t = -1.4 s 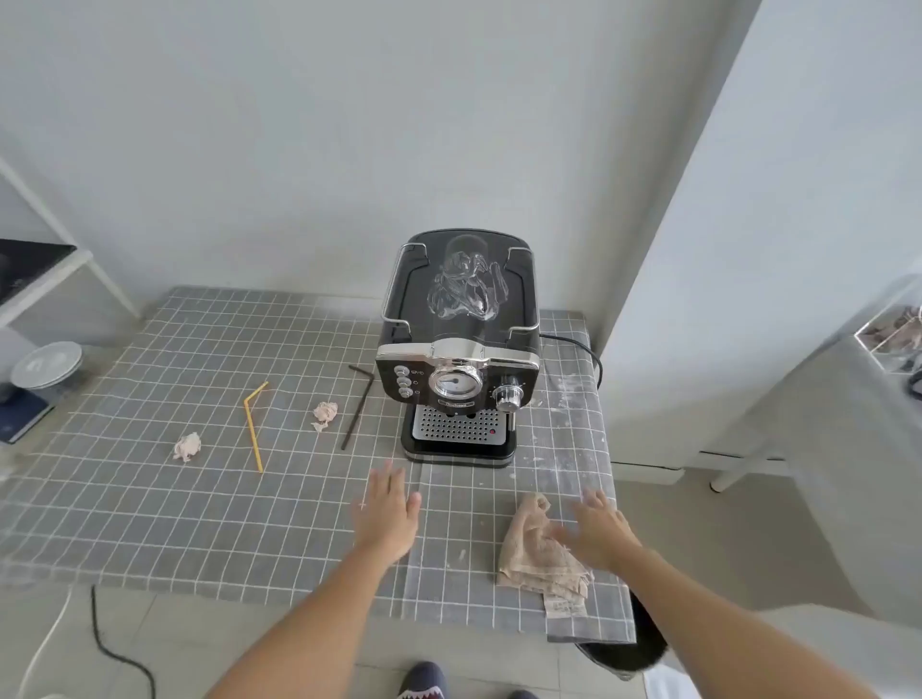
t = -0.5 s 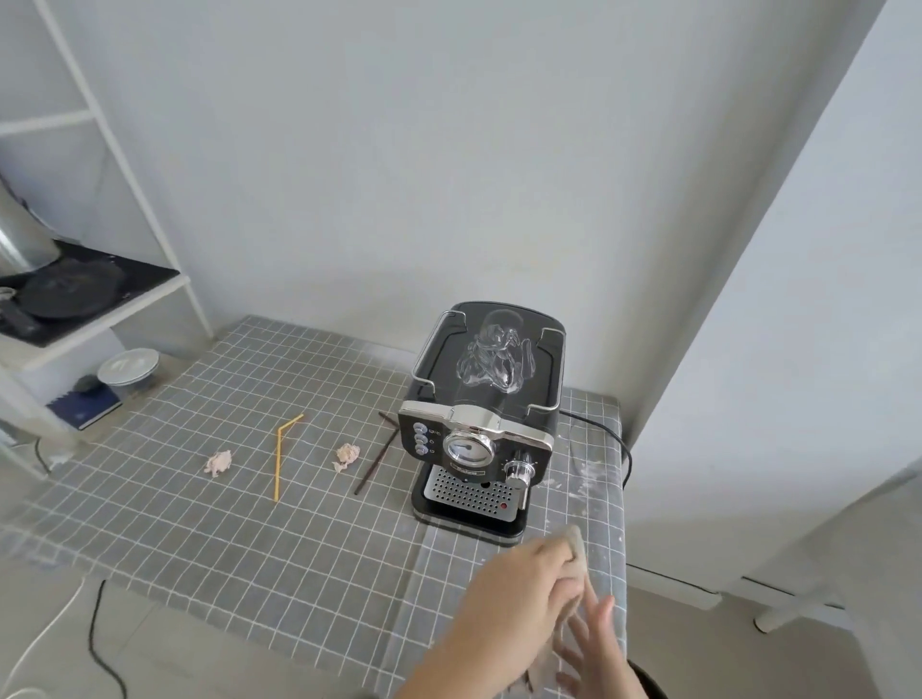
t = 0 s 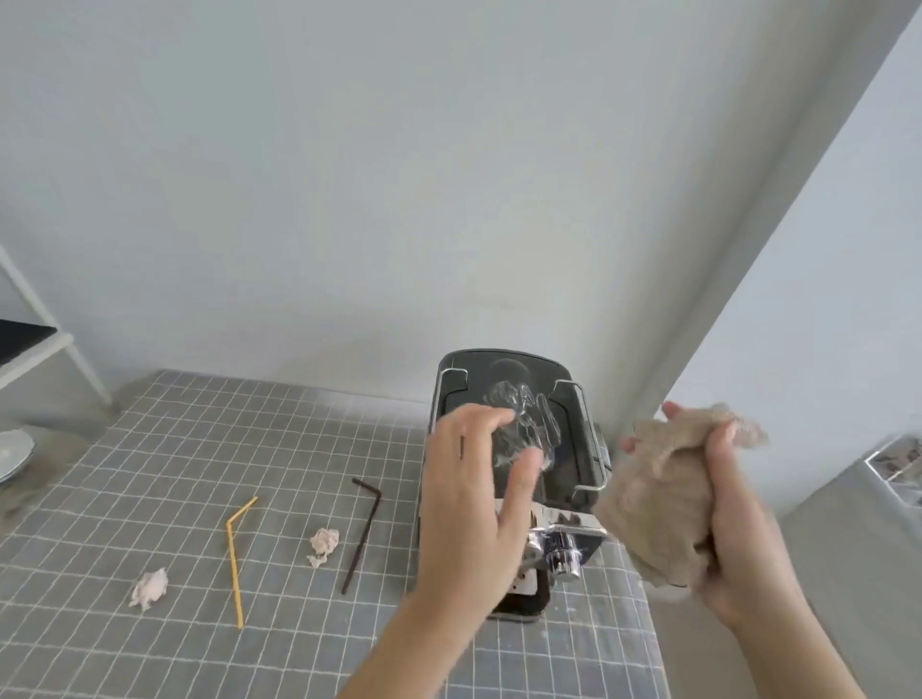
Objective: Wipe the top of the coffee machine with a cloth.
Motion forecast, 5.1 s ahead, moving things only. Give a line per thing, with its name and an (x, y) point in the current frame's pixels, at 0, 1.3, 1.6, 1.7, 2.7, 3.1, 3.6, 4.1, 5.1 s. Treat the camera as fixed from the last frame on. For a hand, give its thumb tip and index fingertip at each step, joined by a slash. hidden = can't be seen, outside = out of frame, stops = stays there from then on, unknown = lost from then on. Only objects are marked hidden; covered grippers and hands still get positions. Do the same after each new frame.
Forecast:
beige cloth: (668, 497) (554, 395) (516, 402) (517, 414) (519, 416) (520, 419) (520, 402) (529, 425) (536, 461)
left hand: (532, 447)/(517, 415) (436, 415)/(440, 400) stops
right hand: (731, 393)/(670, 379) (576, 351)/(552, 371) (491, 402)/(499, 367) (489, 419)/(508, 378) (485, 408)/(494, 380) (476, 461)/(476, 419) (475, 423)/(479, 382) (487, 458)/(501, 392) (466, 462)/(521, 422)

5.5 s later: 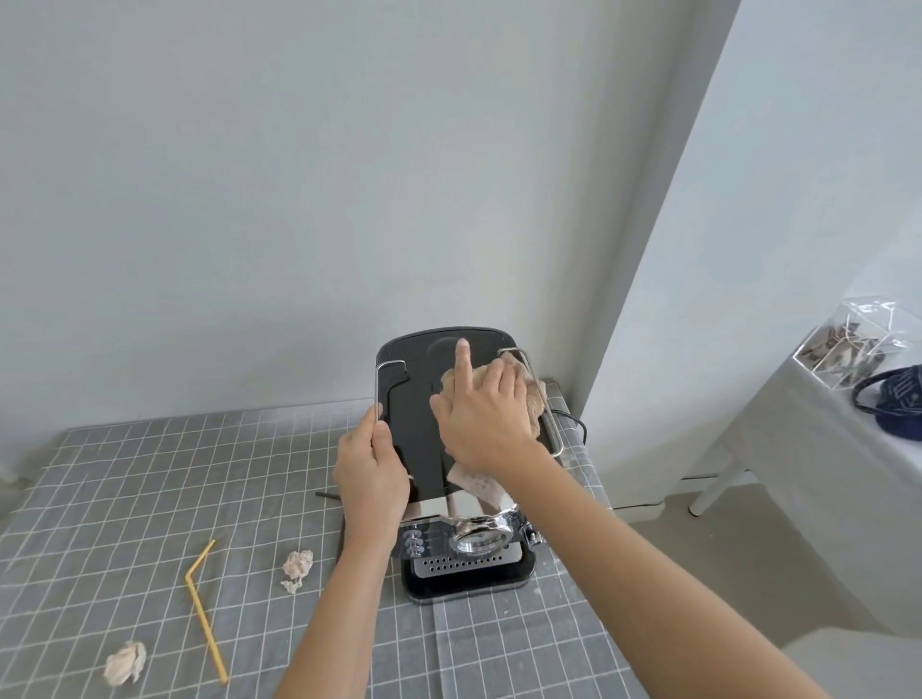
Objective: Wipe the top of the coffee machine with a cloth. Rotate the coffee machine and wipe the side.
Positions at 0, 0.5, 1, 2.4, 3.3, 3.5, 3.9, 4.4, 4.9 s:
beige cloth: (497, 411) (514, 477) (636, 571) hidden (702, 663) (702, 663) (645, 641) (718, 529) (638, 490)
black coffee machine: (461, 464) (461, 464) (461, 464) (462, 463) (492, 479) stops
left hand: (377, 423)/(379, 401) (376, 422)/(381, 399) (377, 419)/(381, 397) (407, 356)/(404, 359) (474, 359)/(469, 365) (469, 362)/(466, 367) (567, 412)/(556, 377) (587, 426)/(546, 370) (592, 426)/(548, 372)
right hand: (442, 393)/(473, 344) (470, 496)/(471, 442) (631, 574)/(621, 533) (554, 426)/(541, 445) (520, 504)/(514, 532) (522, 502)/(512, 533) (590, 634)/(595, 596) (694, 516)/(681, 502) (620, 482)/(605, 453)

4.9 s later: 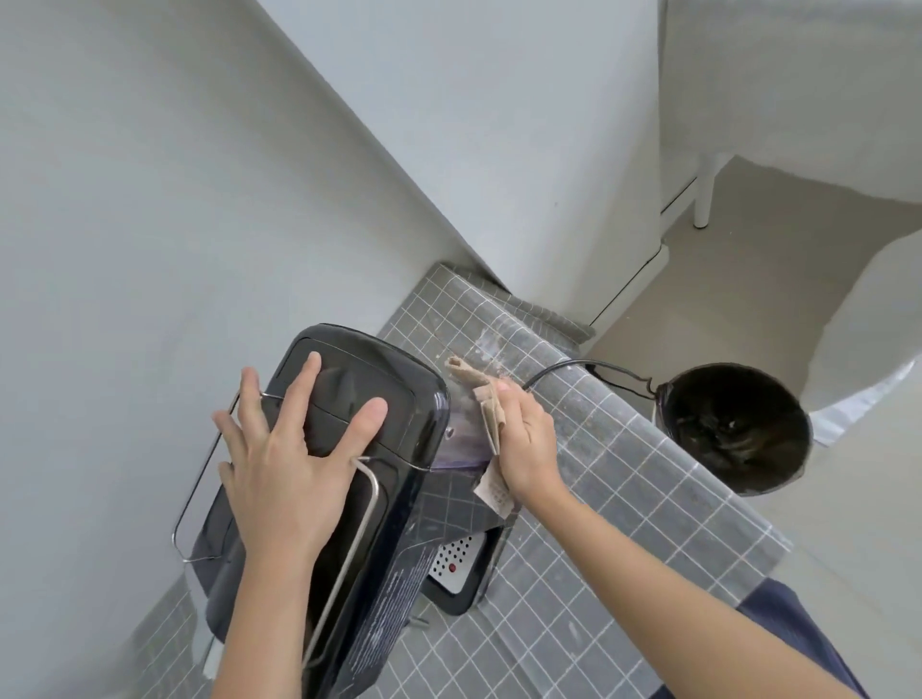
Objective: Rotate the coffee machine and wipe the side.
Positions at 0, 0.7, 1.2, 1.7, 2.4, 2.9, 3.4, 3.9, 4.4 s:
beige cloth: (487, 425) (488, 412) (522, 453) (472, 475) (566, 506) (572, 519) (465, 608) (515, 537) (511, 504)
right hand: (507, 380)/(464, 369) (481, 369)/(443, 384) (530, 446)/(532, 409) (416, 513)/(457, 435) (578, 507)/(562, 464) (570, 461)/(557, 424) (494, 547)/(519, 513) (529, 494)/(533, 460) (526, 470)/(515, 444)

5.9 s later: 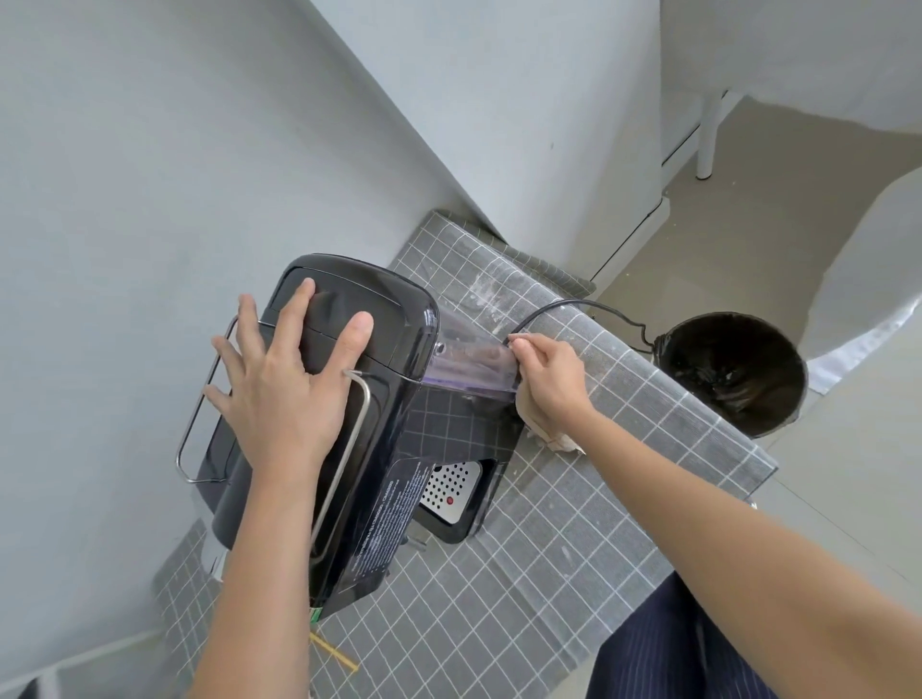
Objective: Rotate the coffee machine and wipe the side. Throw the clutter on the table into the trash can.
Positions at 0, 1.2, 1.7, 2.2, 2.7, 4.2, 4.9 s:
beige cloth: (539, 418) (549, 427) (578, 421) (582, 437) stops
black coffee machine: (353, 429) (353, 429) (353, 429) (365, 436) (361, 435) (355, 415) (361, 401)
left hand: (361, 320)/(307, 283) (362, 318)/(305, 283) (357, 321)/(303, 284) (178, 367)/(204, 359) (195, 387)/(227, 384) (181, 492)/(190, 484) (95, 687)/(91, 658)
right hand: (520, 341)/(506, 338) (547, 377)/(541, 361) (553, 442)/(535, 410) (373, 482)/(373, 515) (335, 450)/(339, 485) (304, 298)/(314, 330) (81, 480)/(103, 449)

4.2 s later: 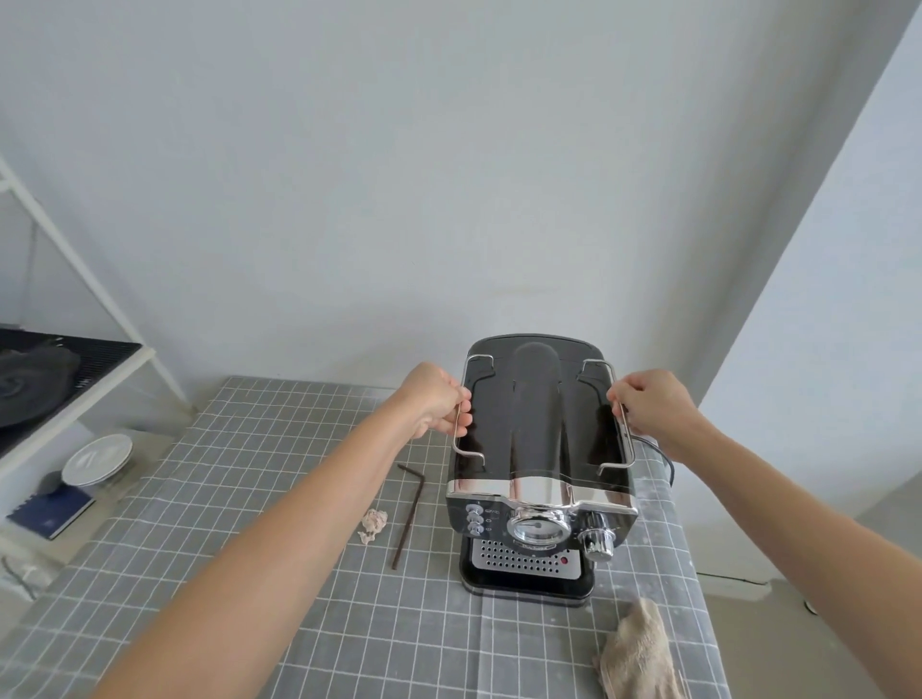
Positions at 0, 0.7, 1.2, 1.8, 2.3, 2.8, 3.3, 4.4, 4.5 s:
yellow bent straw: (299, 529) (299, 529) (299, 529) (299, 529) (298, 542) (309, 523) (424, 621) outside outside
dark brown bent straw: (411, 515) (411, 515) (411, 515) (411, 515) (413, 512) (399, 511) (492, 676) hidden hidden
crumpled tissue: (372, 525) (372, 525) (372, 525) (374, 532) hidden hidden hidden hidden outside
left hand: (460, 395)/(467, 397) (330, 426)/(325, 407) (207, 576)/(210, 541) (246, 570)/(246, 571) (301, 535)/(285, 543) (306, 521)/(309, 534) (427, 622)/(433, 633) unknown
right hand: (624, 394)/(610, 412) (479, 350)/(485, 345) (348, 477)/(353, 478) (384, 549)/(370, 540) (408, 517)/(420, 525) (404, 525)/(405, 526) (503, 681)/(503, 694) outside outside

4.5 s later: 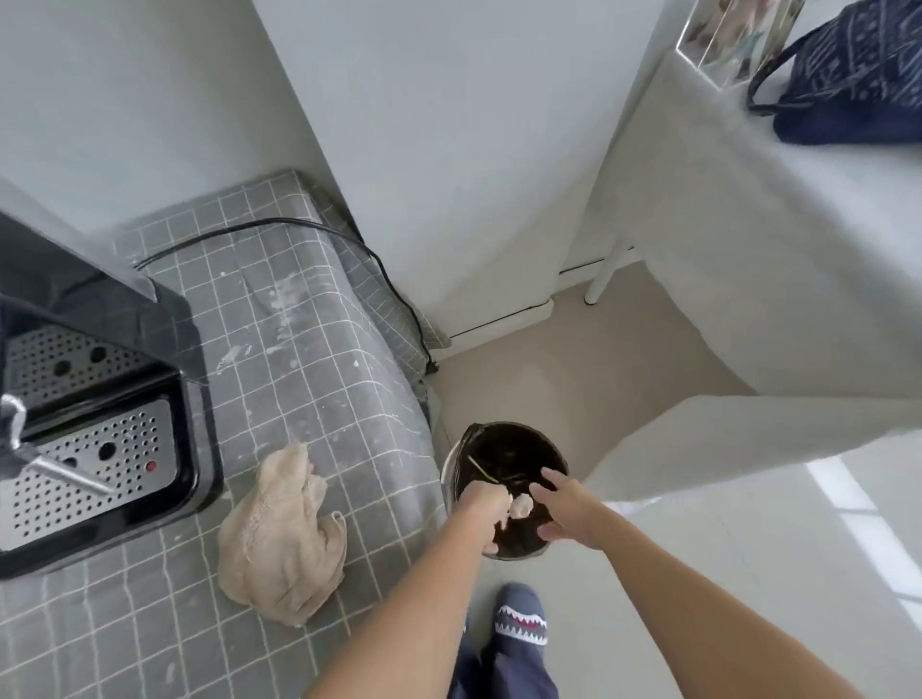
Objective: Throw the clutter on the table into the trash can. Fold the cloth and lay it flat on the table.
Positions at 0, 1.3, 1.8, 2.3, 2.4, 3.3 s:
beige cloth: (281, 538) (250, 616) outside outside (56, 671) (265, 621)
left hand: (502, 503)/(492, 502) (226, 661)/(245, 583) outside outside outside outside/(212, 591)
right hand: (535, 512)/(539, 479) (191, 612)/(214, 585) outside (139, 649)/(98, 628) (128, 584)/(71, 563) outside/(292, 535)

